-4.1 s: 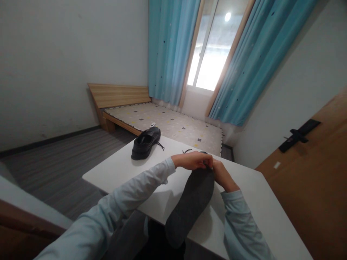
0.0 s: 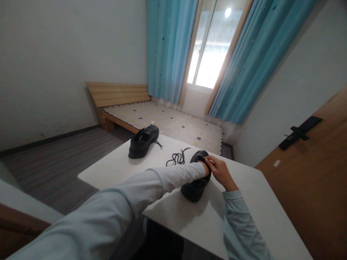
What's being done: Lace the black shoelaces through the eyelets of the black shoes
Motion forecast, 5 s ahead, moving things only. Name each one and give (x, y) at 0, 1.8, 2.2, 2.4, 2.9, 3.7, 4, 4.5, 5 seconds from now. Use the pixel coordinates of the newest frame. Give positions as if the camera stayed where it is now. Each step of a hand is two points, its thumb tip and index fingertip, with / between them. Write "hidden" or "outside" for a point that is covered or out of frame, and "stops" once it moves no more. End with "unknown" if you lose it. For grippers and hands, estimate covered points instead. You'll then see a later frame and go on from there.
black shoe: (196, 182) (195, 181) (199, 174) (200, 173) (199, 174) (198, 175) stops
right hand: (206, 160)/(202, 162) (207, 160)/(205, 163) (207, 158)/(205, 162) (207, 158)/(205, 162) (205, 164)/(201, 158) (205, 169)/(197, 166) (203, 170)/(196, 166) (201, 168)/(199, 166) (201, 166)/(196, 156)

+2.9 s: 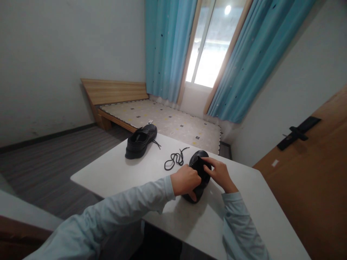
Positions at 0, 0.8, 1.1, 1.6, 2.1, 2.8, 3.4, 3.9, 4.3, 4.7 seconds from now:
left hand: (199, 200)/(193, 185) (195, 203)/(192, 185) (196, 203)/(193, 186) (197, 201)/(195, 185) (197, 201)/(194, 185) (194, 143)/(191, 145) (182, 151)/(178, 150) (191, 150)/(191, 151) (189, 154)/(190, 154) (190, 155)/(191, 155)
right hand: (205, 165)/(200, 159) (204, 170)/(196, 167) (202, 172)/(196, 168) (200, 170)/(198, 167) (200, 168)/(195, 157) (203, 167)/(196, 160) stops

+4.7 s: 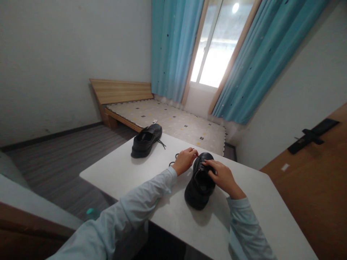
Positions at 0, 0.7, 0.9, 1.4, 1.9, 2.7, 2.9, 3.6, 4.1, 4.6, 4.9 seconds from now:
left hand: (197, 156)/(197, 156) (197, 157)/(198, 157) (198, 157)/(198, 158) (198, 158)/(198, 158) (198, 158)/(199, 158) (198, 159)/(199, 159) (197, 159)/(199, 159) (203, 158)/(208, 157) (205, 159)/(205, 159) (205, 152)/(205, 154) (205, 149)/(205, 149)
right hand: (211, 170)/(203, 164) (209, 168)/(203, 162) (208, 165)/(204, 157) (207, 162)/(204, 158) (208, 159)/(205, 159) (205, 160)/(203, 160) (205, 160)/(204, 160) (211, 157)/(209, 158) (209, 157)/(209, 160) (215, 164)/(217, 163) (215, 164)/(217, 163)

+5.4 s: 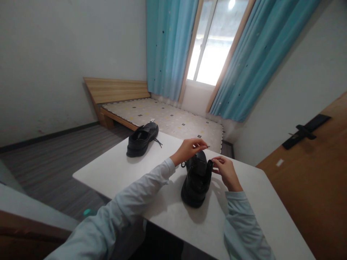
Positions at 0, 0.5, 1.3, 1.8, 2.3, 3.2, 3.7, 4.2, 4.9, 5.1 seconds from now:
black shoelace: (184, 164) (177, 159) (177, 159) (177, 159) (183, 160) (184, 159) (184, 158) (198, 147) (208, 153) (209, 153)
left hand: (206, 147)/(206, 148) (206, 161)/(205, 162) (206, 160)/(205, 161) (206, 160)/(207, 160) (186, 144)/(188, 143) (182, 151)/(183, 151) (184, 143)/(187, 142) (196, 144)/(199, 143) (199, 153)/(203, 152) (201, 154)/(206, 152)
right hand: (211, 160)/(212, 160) (211, 161)/(212, 160) (208, 159)/(210, 162) (207, 160)/(210, 165) (214, 160)/(216, 163) (231, 153)/(231, 157) (259, 154)/(258, 158) (215, 153)/(214, 155) stops

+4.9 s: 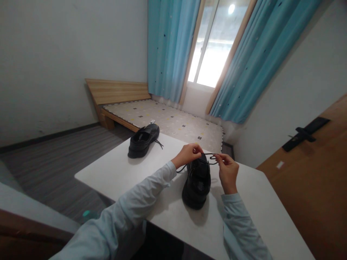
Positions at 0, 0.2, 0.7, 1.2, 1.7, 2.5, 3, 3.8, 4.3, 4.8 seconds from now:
black shoelace: (208, 155) (208, 155) (208, 159) (205, 158) (205, 159) (206, 157) (202, 151) (208, 138) (214, 133) (225, 125)
left hand: (199, 154)/(203, 154) (201, 156)/(205, 154) (207, 156)/(208, 157) (208, 153)/(206, 155) (209, 153)/(207, 155) (207, 162)/(206, 161) (205, 145)/(203, 145) (218, 114)/(215, 116) (230, 97)/(228, 98) (253, 82)/(248, 83)
right hand: (216, 155)/(215, 155) (215, 154)/(214, 155) (212, 155)/(211, 157) (206, 157)/(205, 158) (206, 157)/(204, 158) (208, 157)/(208, 160) (199, 164)/(209, 151) (199, 164)/(206, 153) stops

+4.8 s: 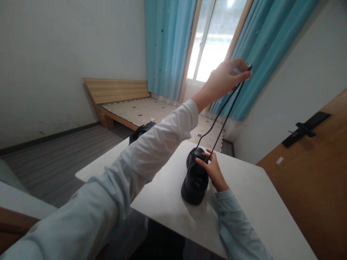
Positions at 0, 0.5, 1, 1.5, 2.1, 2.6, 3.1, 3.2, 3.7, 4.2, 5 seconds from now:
black shoelace: (223, 120) (228, 111) (212, 119) (187, 140) (186, 150) (170, 145) (170, 146) (170, 146) (170, 146) (188, 154) (190, 149)
left hand: (250, 75)/(245, 76) (268, 38)/(261, 56) (229, 71)/(228, 74) (195, 114)/(194, 114) (192, 147)/(192, 147) (191, 155)/(192, 156) (192, 155)/(192, 155) (193, 155)/(193, 155) (194, 155)/(193, 155) (188, 156)/(191, 153) (187, 143)/(190, 144)
right hand: (198, 159)/(206, 150) (197, 159)/(206, 150) (198, 159)/(207, 150) (199, 159)/(208, 150) (199, 160)/(200, 155) (199, 158)/(198, 156) (200, 157)/(196, 155) (198, 159)/(196, 155) (197, 159)/(196, 158) (199, 159)/(197, 159) (209, 155)/(209, 157)

